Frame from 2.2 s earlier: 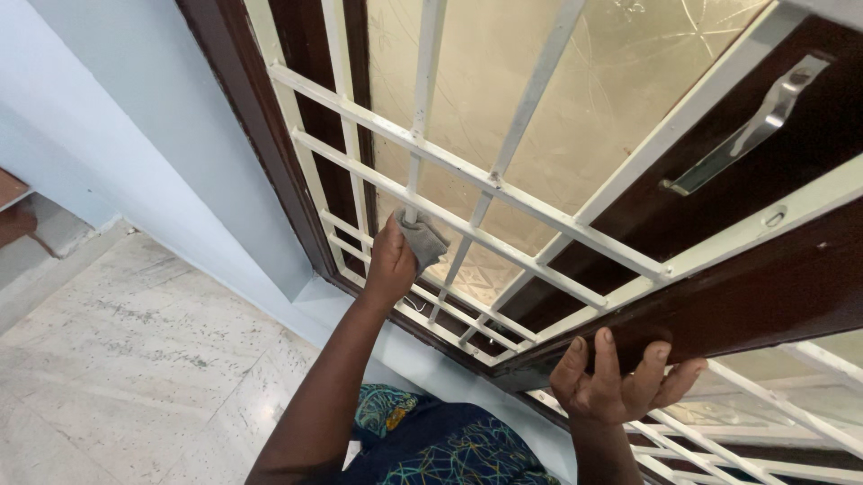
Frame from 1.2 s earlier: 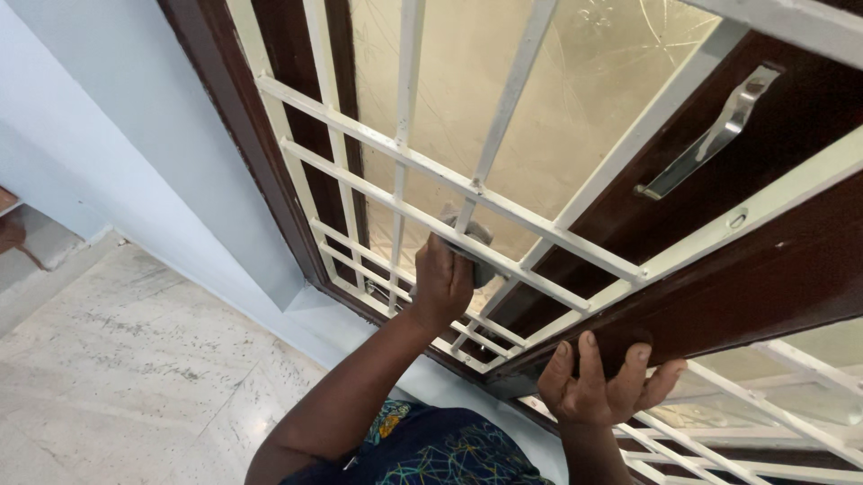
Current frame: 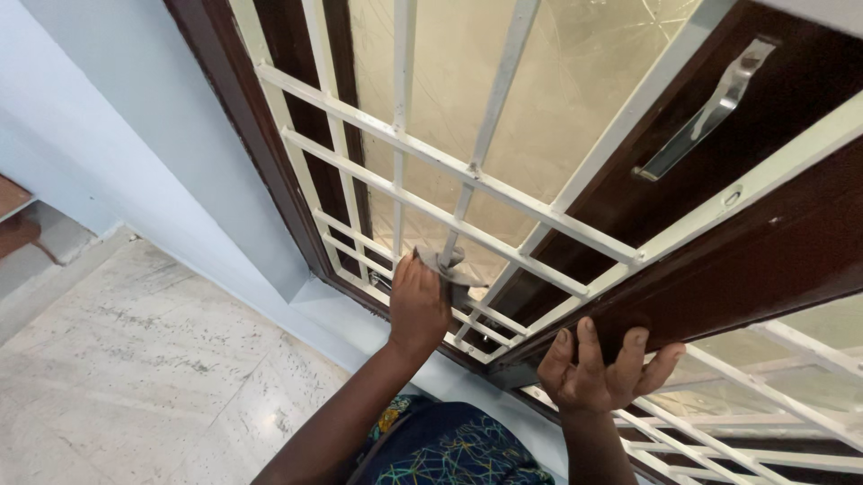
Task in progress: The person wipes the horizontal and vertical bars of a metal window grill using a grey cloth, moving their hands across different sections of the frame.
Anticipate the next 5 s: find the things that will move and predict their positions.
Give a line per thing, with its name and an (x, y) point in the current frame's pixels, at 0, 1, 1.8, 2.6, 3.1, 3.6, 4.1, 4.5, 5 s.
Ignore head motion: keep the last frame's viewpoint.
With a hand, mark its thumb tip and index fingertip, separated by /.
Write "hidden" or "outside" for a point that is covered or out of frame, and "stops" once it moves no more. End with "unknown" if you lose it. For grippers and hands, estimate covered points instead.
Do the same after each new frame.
grey cloth: (449, 272) (504, 276) (507, 341) (440, 305) (341, 238) (394, 268) (444, 302) (352, 250) (352, 261)
left hand: (443, 278)/(437, 273) (510, 287)/(500, 268) (504, 363)/(504, 352) (453, 318)/(454, 301) (366, 244)/(366, 233) (426, 274)/(429, 266) (479, 322)/(483, 313) (374, 246)/(359, 241) (379, 262)/(382, 254)

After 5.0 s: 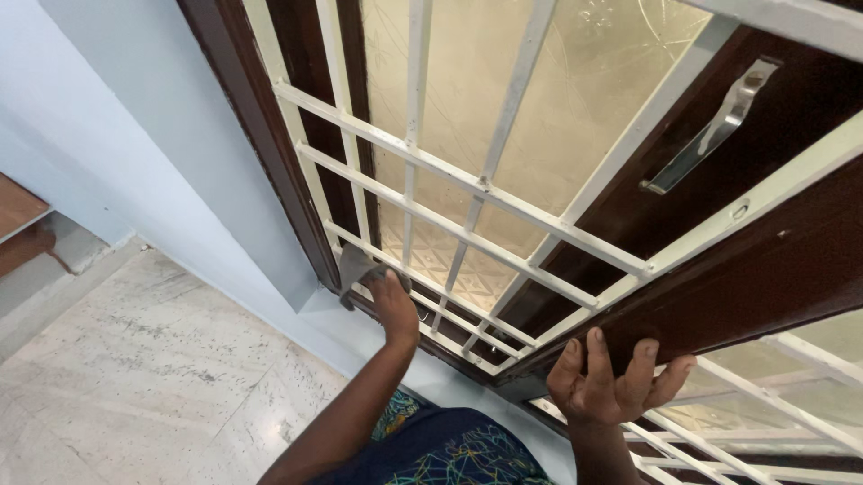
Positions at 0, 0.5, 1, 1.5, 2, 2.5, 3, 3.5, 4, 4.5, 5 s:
grey cloth: (361, 272) (447, 320) (499, 353) (463, 351) (453, 345) (452, 362) (431, 328) (440, 323) (436, 334) (361, 315) (411, 312)
left hand: (388, 274)/(391, 266) (485, 339)/(489, 338) (505, 389)/(507, 389) (477, 367)/(476, 346) (458, 357)/(456, 339) (434, 356)/(444, 337) (425, 326)/(424, 309) (446, 320)/(440, 304) (437, 339)/(426, 314) (363, 320)/(358, 308) (414, 299)/(414, 283)

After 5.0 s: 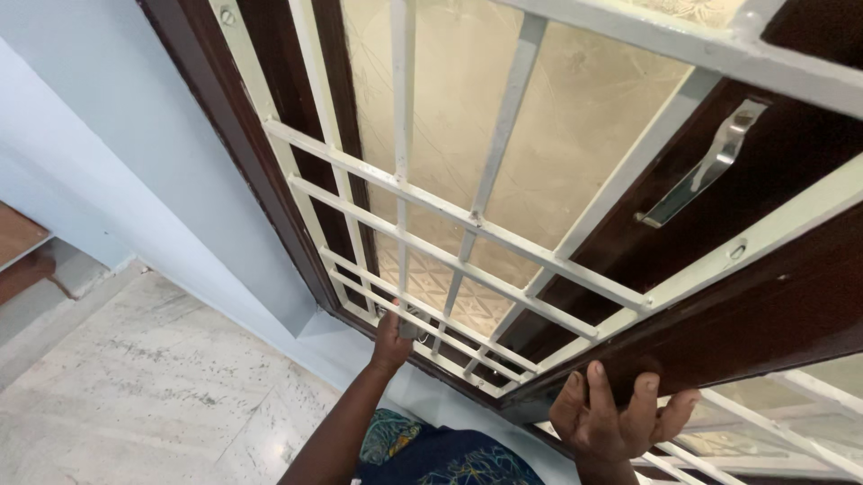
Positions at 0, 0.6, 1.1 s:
grey cloth: (406, 327) (394, 329) (348, 341)
left hand: (409, 314)/(408, 298) (397, 329)/(387, 308) (341, 351)/(338, 337)
right hand: (578, 382)/(596, 365) (555, 363)/(569, 346) (552, 368)/(566, 352)

